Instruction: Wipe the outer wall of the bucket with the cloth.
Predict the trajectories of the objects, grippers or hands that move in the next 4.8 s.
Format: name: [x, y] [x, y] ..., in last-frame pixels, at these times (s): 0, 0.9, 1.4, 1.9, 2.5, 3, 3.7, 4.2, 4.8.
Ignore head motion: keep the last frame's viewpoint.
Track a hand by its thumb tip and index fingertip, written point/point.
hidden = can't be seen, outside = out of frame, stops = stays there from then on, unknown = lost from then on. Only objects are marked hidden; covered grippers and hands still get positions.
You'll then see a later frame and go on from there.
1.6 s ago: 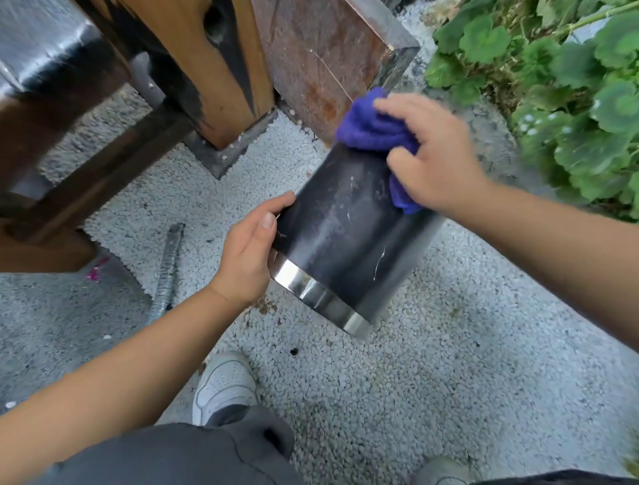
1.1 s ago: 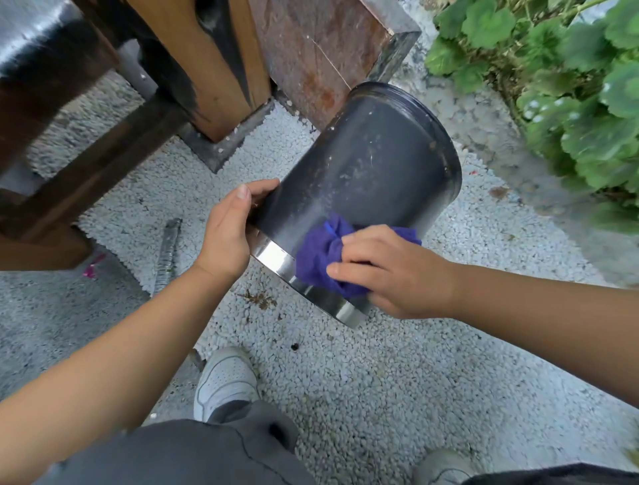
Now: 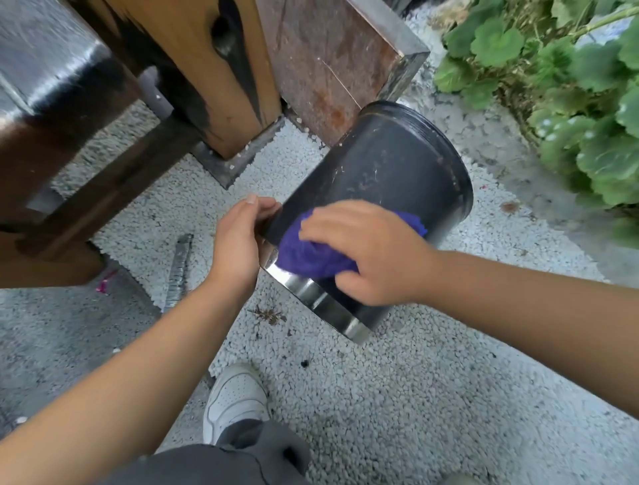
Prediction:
black bucket with silver rim: [367, 210] [358, 225] [356, 227] [363, 220] [360, 234] [367, 223] [365, 241] [359, 251] [351, 249]
purple cloth: [315, 250] [425, 181] [385, 185] [406, 311] [372, 170] [473, 326] [458, 292] [473, 307] [442, 238]
left hand: [257, 200]/[278, 206] [341, 147]/[313, 168] [307, 165]/[318, 176] [303, 164]/[315, 176] [357, 204]/[321, 175] [355, 200]/[335, 181] [448, 189]/[457, 139] [446, 172]/[425, 174] [424, 155]/[406, 164]
right hand: [343, 265]/[309, 238] [430, 168]/[429, 137] [361, 173]/[357, 131] [425, 310]/[386, 298] [348, 139]/[322, 123] [468, 316]/[448, 297] [452, 276]/[448, 230] [473, 285]/[477, 257] [458, 250]/[443, 213]

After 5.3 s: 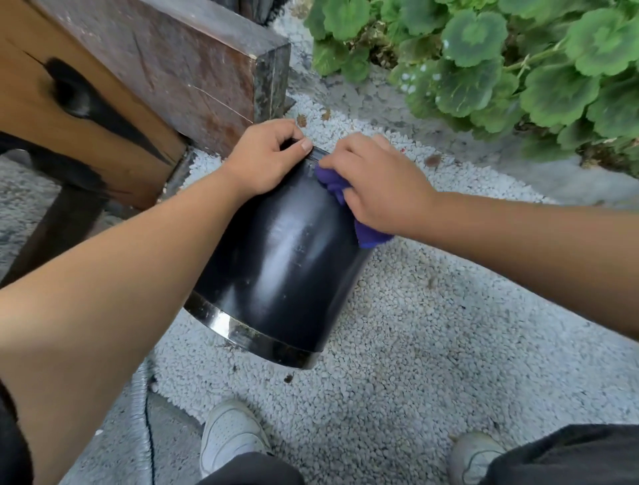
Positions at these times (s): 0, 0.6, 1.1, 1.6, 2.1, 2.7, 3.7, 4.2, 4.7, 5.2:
black bucket with silver rim: [283, 260] [289, 255] [272, 254] [268, 233] [274, 266] [268, 279] [274, 290] [285, 350] [288, 355] [290, 367]
purple cloth: [351, 205] [396, 233] [375, 219] [400, 260] [432, 287] [319, 265] [453, 284] [407, 350] [388, 255] [423, 273]
left hand: [306, 142]/[298, 157] [278, 130]/[283, 129] [201, 246]/[208, 260] [161, 216]/[145, 180] [230, 245]/[220, 223] [230, 226]/[219, 222] [268, 300]/[240, 242] [317, 435]/[297, 304] [319, 448]/[300, 318] [265, 283]/[247, 260]
right hand: [345, 186]/[326, 170] [391, 222]/[370, 200] [361, 193]/[342, 169] [391, 253]/[370, 219] [423, 282]/[412, 231] [270, 260]/[274, 246] [418, 278]/[397, 250] [388, 365]/[378, 348] [344, 240]/[348, 238] [361, 253]/[389, 266]

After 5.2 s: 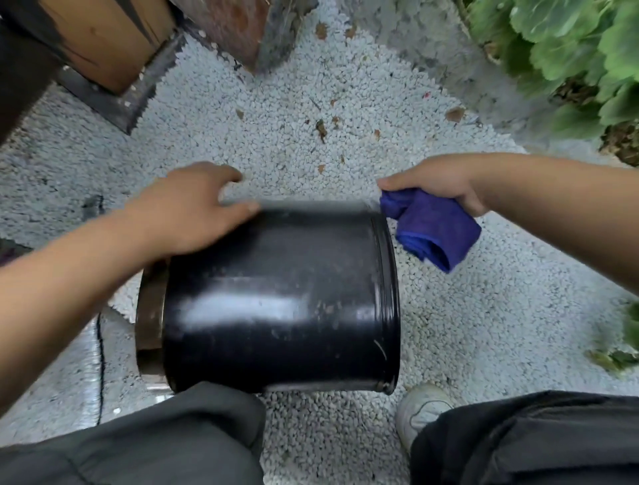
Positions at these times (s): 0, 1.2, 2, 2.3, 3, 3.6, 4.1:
black bucket with silver rim: [272, 298] [301, 90] [297, 88] [307, 88] [301, 84] stops
purple cloth: [431, 226] [440, 184] [401, 55] [362, 116] [283, 107] [427, 170] [501, 128]
left hand: [260, 204]/[239, 175] [248, 34]/outside [308, 9]/outside [308, 9]/outside outside outside outside/[146, 16]
right hand: [371, 193]/[396, 214] [413, 153]/[432, 136] [409, 50]/[411, 43] [377, 140]/[362, 132] [299, 105]/[296, 115] [392, 212]/[373, 218] [438, 72]/outside

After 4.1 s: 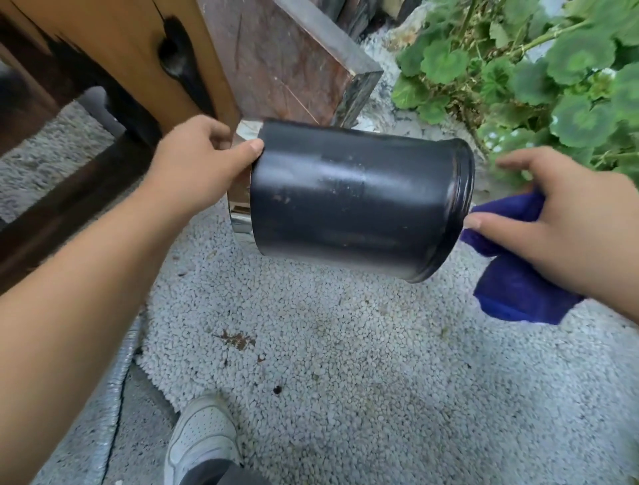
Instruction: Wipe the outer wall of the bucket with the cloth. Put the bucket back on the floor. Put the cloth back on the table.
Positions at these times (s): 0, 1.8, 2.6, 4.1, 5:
black bucket with silver rim: [349, 198] [409, 247] [385, 220] stops
purple cloth: [519, 262] [603, 171] [509, 103] outside hidden
left hand: [259, 137]/[239, 146] [531, 105]/[497, 135] [557, 58]/[543, 11] outside unknown
right hand: [466, 216]/[500, 158] outside/[609, 38] [478, 149]/[490, 76] outside unknown

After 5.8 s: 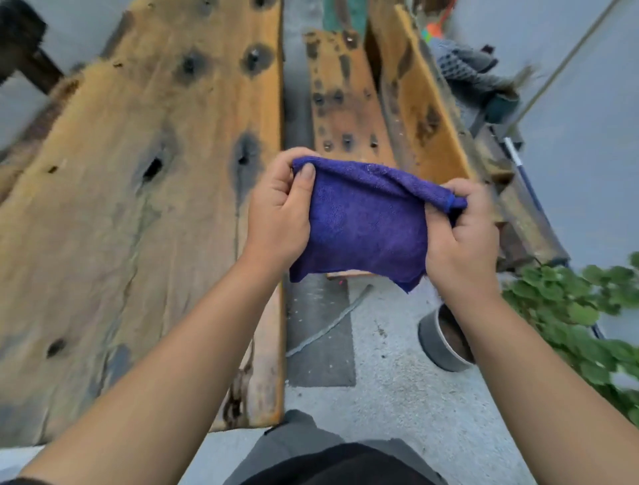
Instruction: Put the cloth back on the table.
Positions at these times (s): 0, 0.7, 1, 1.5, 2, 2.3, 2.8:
purple cloth: [364, 220] [193, 248] [187, 255] [183, 220] [168, 194] [194, 201] [223, 192]
left hand: [307, 168]/[321, 162] [124, 220]/[133, 214] [116, 226]/[126, 217] [128, 194]/[137, 189] [134, 175]/[139, 170] [165, 184]/[171, 183] [199, 173]/[203, 173]
right hand: [431, 200]/[436, 190] [239, 215]/[233, 211] [234, 223]/[231, 217] [224, 197]/[217, 191] [205, 181]/[194, 172] [220, 186]/[220, 184] [244, 175]/[243, 173]

